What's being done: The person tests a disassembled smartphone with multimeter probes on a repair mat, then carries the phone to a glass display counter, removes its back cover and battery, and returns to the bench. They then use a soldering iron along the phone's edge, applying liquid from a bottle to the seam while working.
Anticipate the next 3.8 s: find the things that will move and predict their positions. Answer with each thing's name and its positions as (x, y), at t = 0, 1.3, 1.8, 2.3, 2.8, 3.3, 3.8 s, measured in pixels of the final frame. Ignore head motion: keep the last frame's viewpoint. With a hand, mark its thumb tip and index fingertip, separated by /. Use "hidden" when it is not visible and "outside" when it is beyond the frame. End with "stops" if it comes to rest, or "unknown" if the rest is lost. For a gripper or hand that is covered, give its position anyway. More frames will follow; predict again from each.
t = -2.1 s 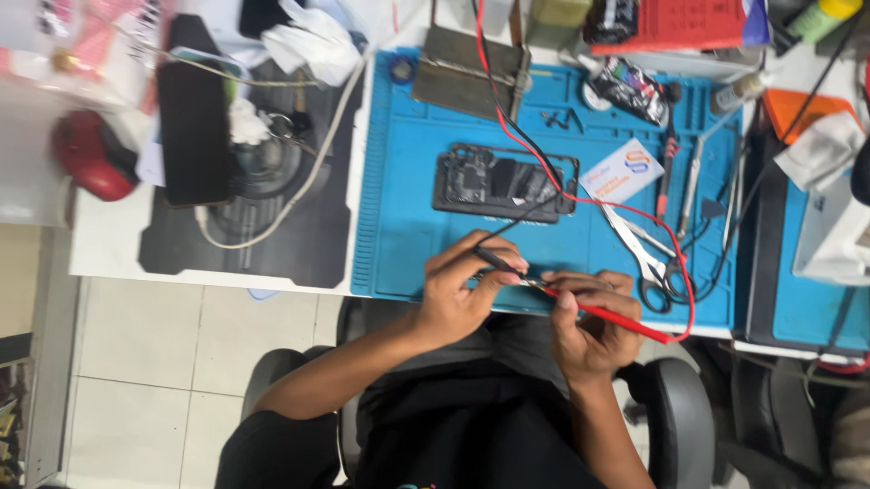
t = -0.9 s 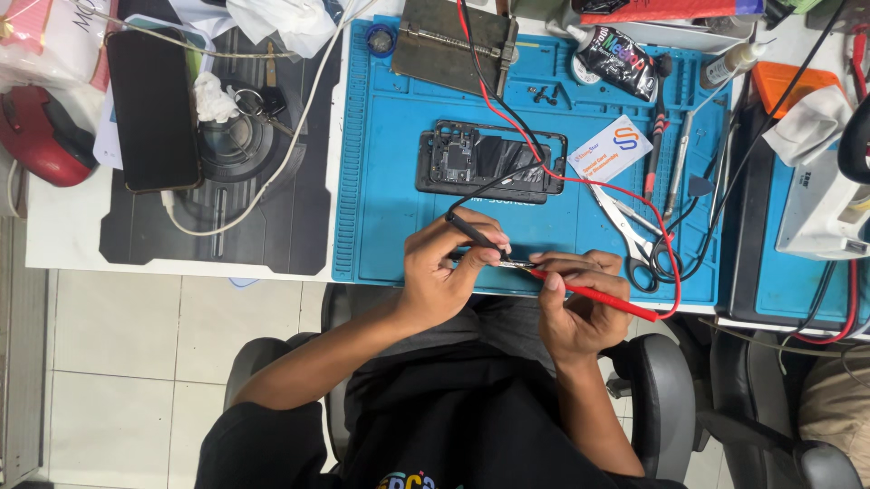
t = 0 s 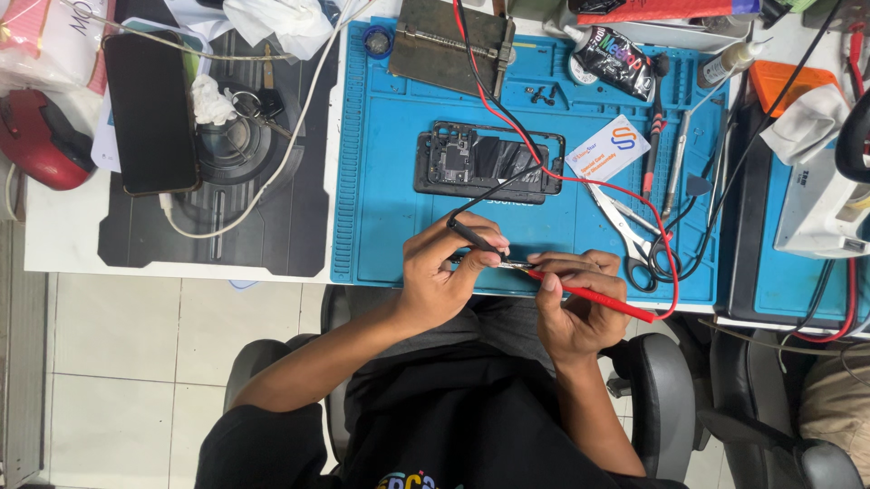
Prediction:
right hand: (544, 267)/(568, 276) (542, 271)/(567, 280) (541, 272)/(569, 279) (543, 270)/(571, 276) (544, 269)/(572, 275) (541, 268)/(568, 277) (565, 268)/(583, 266)

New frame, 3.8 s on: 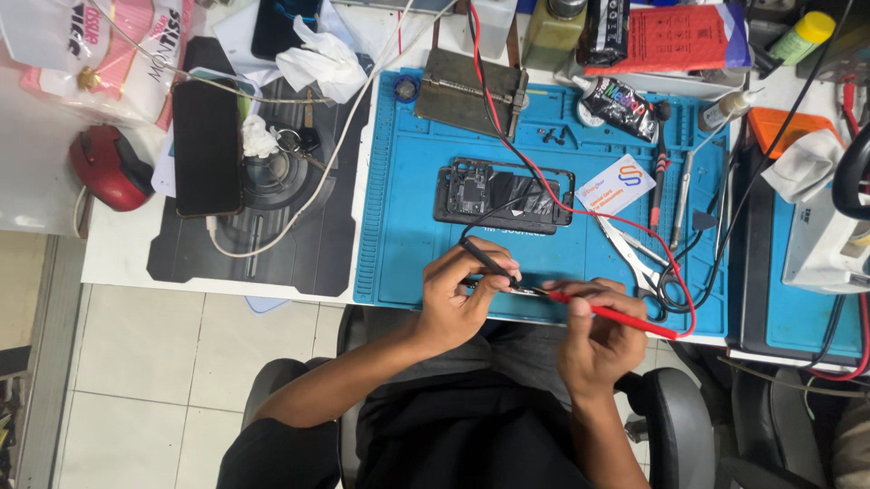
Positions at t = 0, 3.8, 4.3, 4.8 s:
smartphone with exposed battery: (526, 291) (527, 274) (526, 273) (523, 268)
left hand: (509, 274)/(510, 266) (513, 308)/(535, 252) (515, 307)/(533, 253) (509, 303)/(528, 235)

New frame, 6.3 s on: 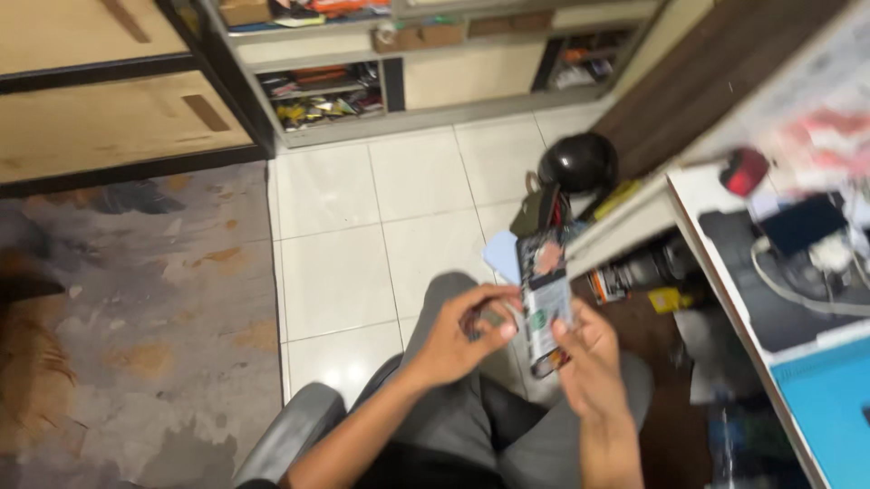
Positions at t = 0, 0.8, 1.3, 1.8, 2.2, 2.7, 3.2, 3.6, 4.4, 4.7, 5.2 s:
smartphone with exposed battery: (546, 303) (428, 166) (344, 102) (327, 22) outside outside outside outside outside outside outside
left hand: (516, 328)/(520, 292) (427, 153)/(427, 143) (338, 92)/(341, 86) (313, 8)/outside outside outside outside outside outside outside outside
right hand: (556, 322)/(549, 302) (436, 183)/(439, 177) (357, 118)/(361, 113) (344, 50)/(346, 36) outside outside outside outside outside outside outside

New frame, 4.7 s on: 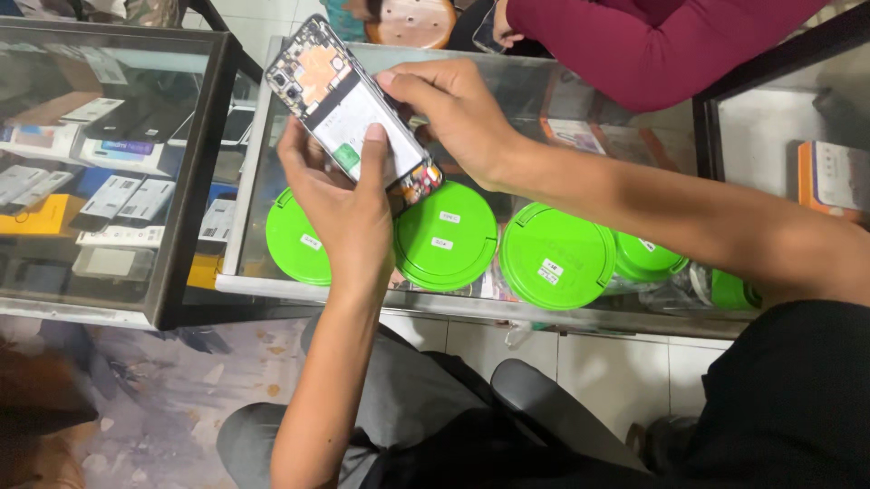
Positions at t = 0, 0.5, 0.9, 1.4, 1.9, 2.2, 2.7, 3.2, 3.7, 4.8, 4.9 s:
smartphone with exposed battery: (353, 115) (372, 93) (366, 102) (360, 111) (363, 112) (363, 113) (364, 123) (363, 134) (365, 138) stops
left hand: (375, 133)/(302, 105) (413, 136)/(326, 70) (405, 126)/(305, 57) (415, 142)/(306, 83) (420, 143)/(308, 84) (421, 143)/(308, 88) (403, 147)/(313, 80) (384, 155)/(323, 94) (391, 160)/(326, 97) (397, 160)/(328, 97) (398, 161)/(328, 97)
right hand: (390, 83)/(370, 98) (394, 96)/(370, 87) (386, 99)/(376, 112) (387, 72)/(385, 115) (384, 76)/(395, 116) (385, 78)/(398, 117) (388, 85)/(384, 115) (374, 98)/(383, 133) (375, 99)/(386, 137) stops

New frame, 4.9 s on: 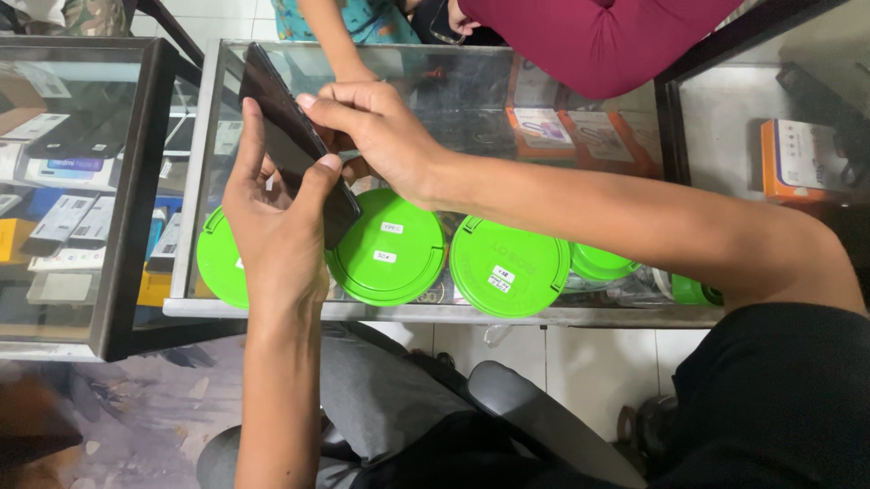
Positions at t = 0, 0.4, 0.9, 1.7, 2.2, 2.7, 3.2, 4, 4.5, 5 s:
smartphone with exposed battery: (302, 141) (305, 142) (306, 144) (301, 145) (302, 146) (303, 144) (257, 138) (291, 151) (296, 153) (297, 157)
left hand: (332, 163)/(253, 98) (335, 167)/(258, 99) (335, 168)/(259, 102) (324, 169)/(260, 105) (324, 170)/(261, 103) (321, 169)/(259, 105) (205, 145)/(260, 79) (287, 141)/(307, 129) stops
right hand: (305, 98)/(326, 134) (309, 97)/(320, 131) (309, 99)/(324, 134) (337, 87)/(307, 63) (334, 120)/(308, 97) (332, 124)/(310, 101) (322, 105)/(321, 100) (314, 92)/(312, 116) (316, 96)/(312, 115) (317, 99)/(311, 119)

